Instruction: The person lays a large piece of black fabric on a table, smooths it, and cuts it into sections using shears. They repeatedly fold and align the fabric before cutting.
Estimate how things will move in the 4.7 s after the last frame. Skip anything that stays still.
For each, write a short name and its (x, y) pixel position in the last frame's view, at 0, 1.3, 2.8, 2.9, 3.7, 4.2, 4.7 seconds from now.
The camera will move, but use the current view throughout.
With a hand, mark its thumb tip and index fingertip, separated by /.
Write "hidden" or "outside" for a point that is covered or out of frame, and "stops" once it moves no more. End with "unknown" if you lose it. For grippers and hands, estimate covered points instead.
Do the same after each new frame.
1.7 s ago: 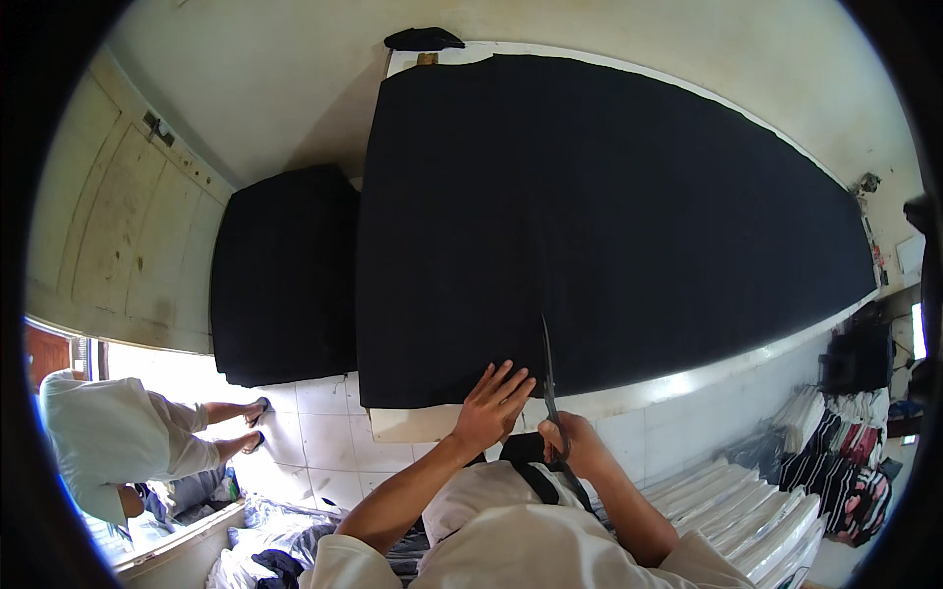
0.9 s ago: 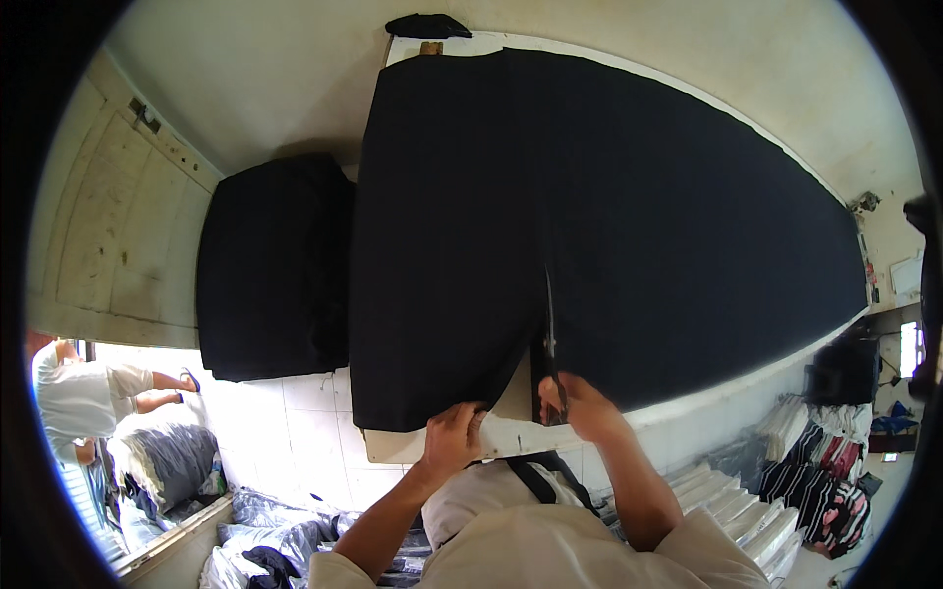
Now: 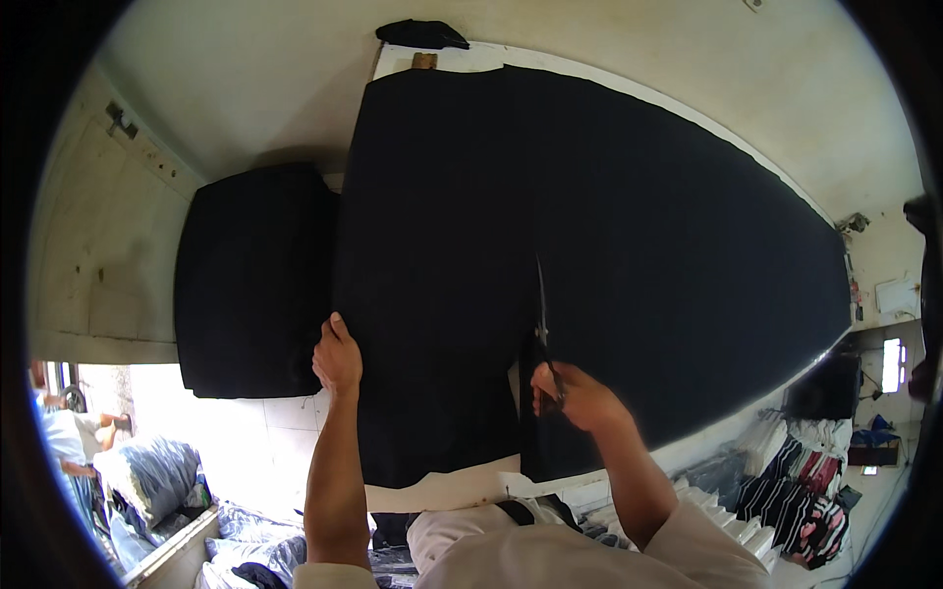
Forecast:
large tailor's shears: (544, 339) (519, 172) (508, 99) (508, 96) (510, 84) (536, 92) (516, 97)
long black fabric sheet: (430, 265) (426, 250) (429, 247) (428, 244) (424, 247) (415, 237) (418, 245)
left hand: (335, 314)/(333, 323) (332, 327)/(332, 336) (334, 335)/(336, 344) (335, 335)/(336, 343) (334, 335)/(330, 336) (338, 328)/(332, 331) (338, 332)/(336, 338)
right hand: (536, 364)/(536, 391) (530, 217)/(531, 257) (512, 97)/(522, 129) (511, 94)/(522, 122) (508, 77)/(520, 104) (519, 93)/(531, 128) (510, 95)/(515, 135)

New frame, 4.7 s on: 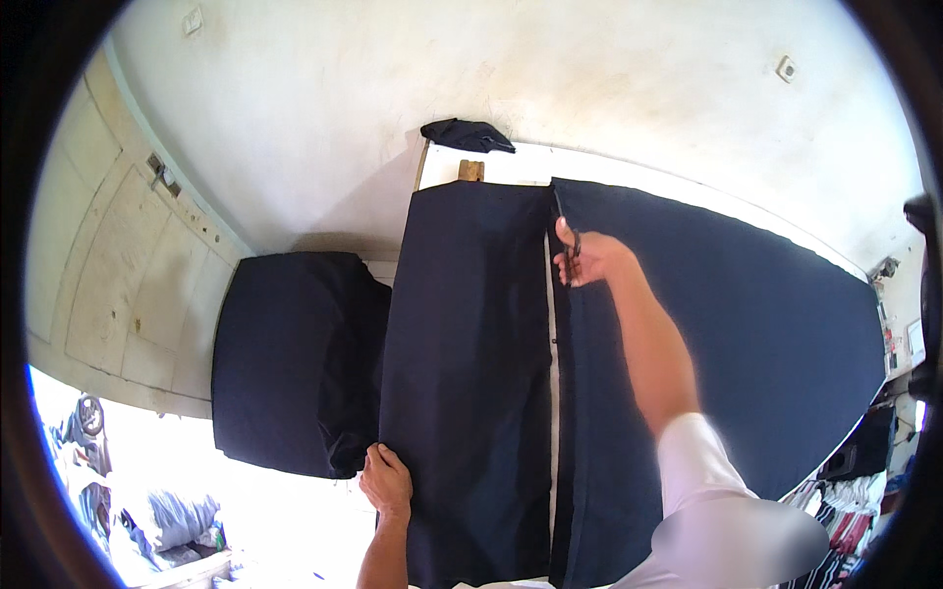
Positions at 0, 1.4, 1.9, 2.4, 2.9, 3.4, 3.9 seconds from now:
large tailor's shears: (566, 233) (621, 293) (706, 516) (704, 539) (704, 539) (704, 539) hidden
long black fabric sheet: (464, 368) (464, 378) (463, 405) (426, 419) (434, 426) (453, 495) (495, 533)
long wooden plank: (470, 171) (470, 171) (470, 171) (469, 417) (608, 397) (616, 466) (616, 466)
left hand: (382, 447)/(380, 449) (377, 446)/(372, 435) (521, 533)/(516, 527) (445, 538)/(414, 498) (467, 538)/(461, 510) (583, 542)/(558, 559) (295, 560)/(307, 512)
right hand: (558, 219)/(562, 259) (591, 313)/(588, 325) (662, 528)/(684, 511) (444, 465)/(471, 454) (584, 507)/(627, 486) (510, 564)/(541, 527) (813, 486)/(829, 463)

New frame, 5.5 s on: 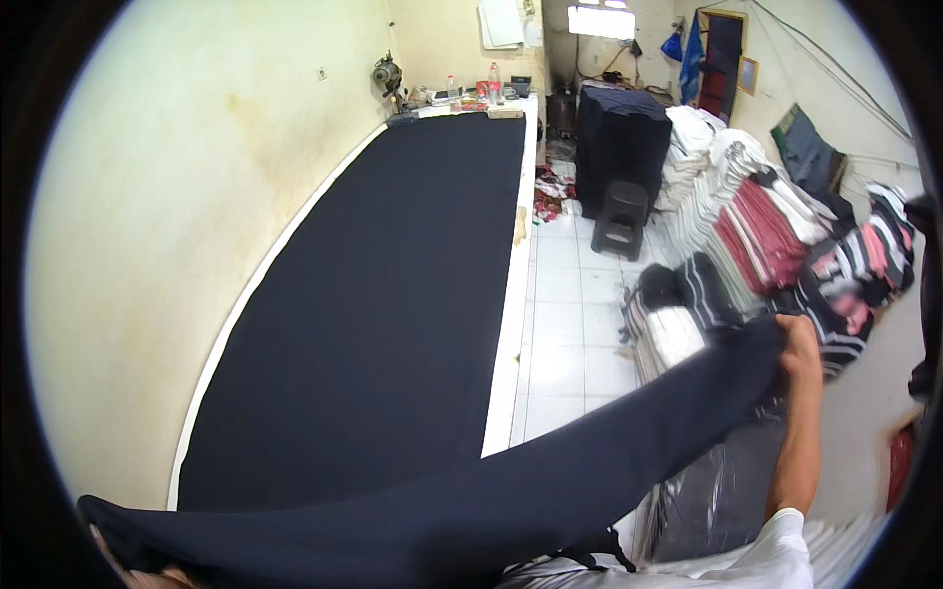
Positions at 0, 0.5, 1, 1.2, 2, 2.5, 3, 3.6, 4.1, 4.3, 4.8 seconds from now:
long black fabric sheet: (486, 508) (529, 247) (395, 93) (388, 69) (427, 193) (419, 178) (419, 178) (419, 178) (419, 178) (424, 167) (437, 162)
dark blue brick weight: (402, 119) (402, 119) (402, 119) (402, 119) (402, 119) (402, 119) (402, 119) (395, 126) (423, 118) stops
right hand: (779, 314)/(777, 311) (655, 61)/(650, 63) outside (513, 12)/(508, 10) (514, 133)/(512, 136) (503, 123)/(492, 114) (517, 126)/(512, 116) (403, 132)/(398, 125) (431, 122)/(426, 119) (467, 115)/(462, 116) (516, 123)/(513, 133)

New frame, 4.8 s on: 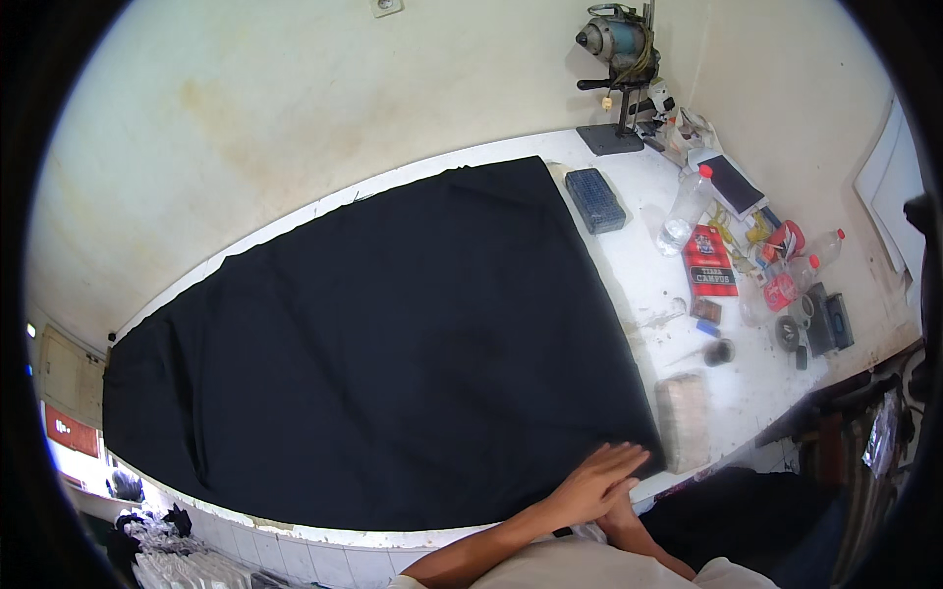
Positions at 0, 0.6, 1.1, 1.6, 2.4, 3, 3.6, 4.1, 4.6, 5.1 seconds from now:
long black fabric sheet: (390, 353) (374, 329) (331, 108) (386, 301) (401, 350) (401, 353) (404, 353) (413, 354) (418, 356) (413, 350)
left hand: (628, 479)/(635, 453) (174, 380)/(182, 375) (62, 306)/(66, 300) (119, 426)/(129, 420) (232, 473)/(244, 477) (248, 474)/(252, 481) (210, 481)/(220, 490) (251, 479)/(263, 487) (260, 489)/(264, 499) (261, 489)/(264, 492)
right hand: (600, 469)/(593, 454) (572, 143)/(562, 152) outside (778, 243)/(751, 229) (635, 424)/(625, 423) (643, 416)/(634, 417) (667, 425)/(659, 426) (664, 425)/(661, 426) (660, 434)/(657, 437) (666, 439)/(665, 446)

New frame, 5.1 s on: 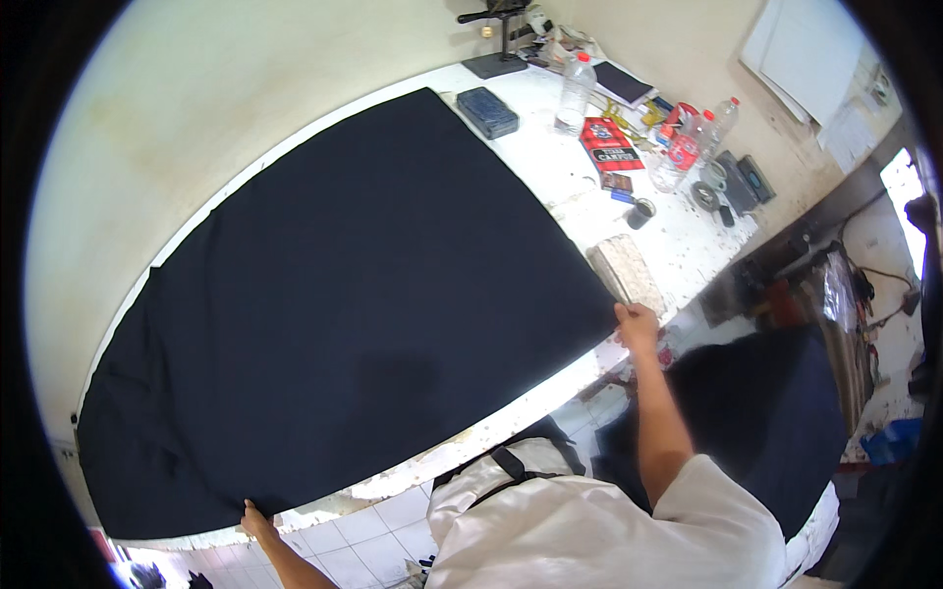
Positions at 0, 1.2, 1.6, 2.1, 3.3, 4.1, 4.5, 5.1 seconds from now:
long black fabric sheet: (346, 309) (329, 326) (338, 312) stops
beige brick weight: (626, 274) (624, 273) (624, 277) (570, 260) (567, 259) (567, 259) (567, 259) hidden
dark blue brick weight: (486, 113) (486, 113) (486, 113) (486, 113) (483, 113) (423, 98) (423, 98) hidden
left hand: (243, 498)/(247, 502) (234, 498)/(240, 516) (374, 412)/(349, 401) (480, 243)/(460, 219) (366, 139)/(353, 133) (324, 431)/(298, 434) (377, 465)/(350, 446) (262, 575)/(265, 571)
right hand: (616, 306)/(618, 315) (612, 285)/(624, 260) (614, 286)/(638, 243) (552, 293)/(568, 243) (481, 132)/(493, 99) (467, 173)/(471, 154) (291, 382)/(284, 368) (201, 527)/(196, 516)

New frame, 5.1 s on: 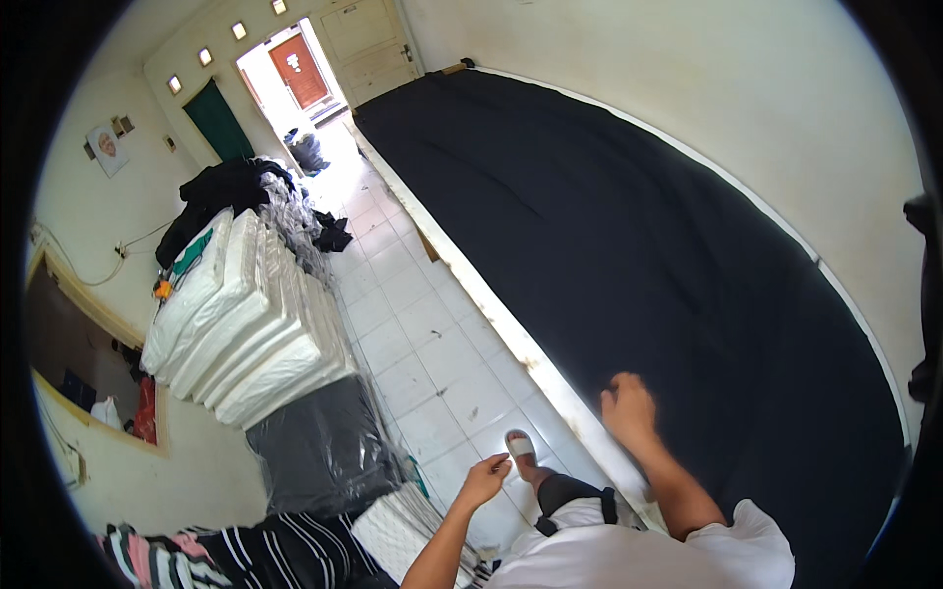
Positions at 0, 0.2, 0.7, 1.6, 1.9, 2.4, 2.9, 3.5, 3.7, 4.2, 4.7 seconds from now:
long black fabric sheet: (648, 265) (648, 265) (648, 265) (451, 106) (451, 115) (425, 92) (413, 63) (452, 109) (444, 100) (454, 112) (454, 123)
left hand: (506, 462)/(503, 455) (423, 452)/(420, 453) (359, 332)/(358, 335) (435, 58)/(441, 56) (475, 72)/(480, 67) (474, 57)/(471, 62) (488, 23)/(489, 20) (492, 65)/(492, 65) (485, 54)/(487, 52) (481, 66)/(483, 63) (431, 107)/(442, 104)
right hand: (601, 401)/(613, 389) (549, 348)/(562, 344) (424, 197)/(430, 198) (401, 79)/(416, 85) (370, 151)/(373, 165) (381, 117)/(390, 123) (336, 73)/(339, 80) (373, 133)/(375, 147) (365, 137)/(367, 146) (363, 144)/(365, 149) (377, 145)/(379, 153)

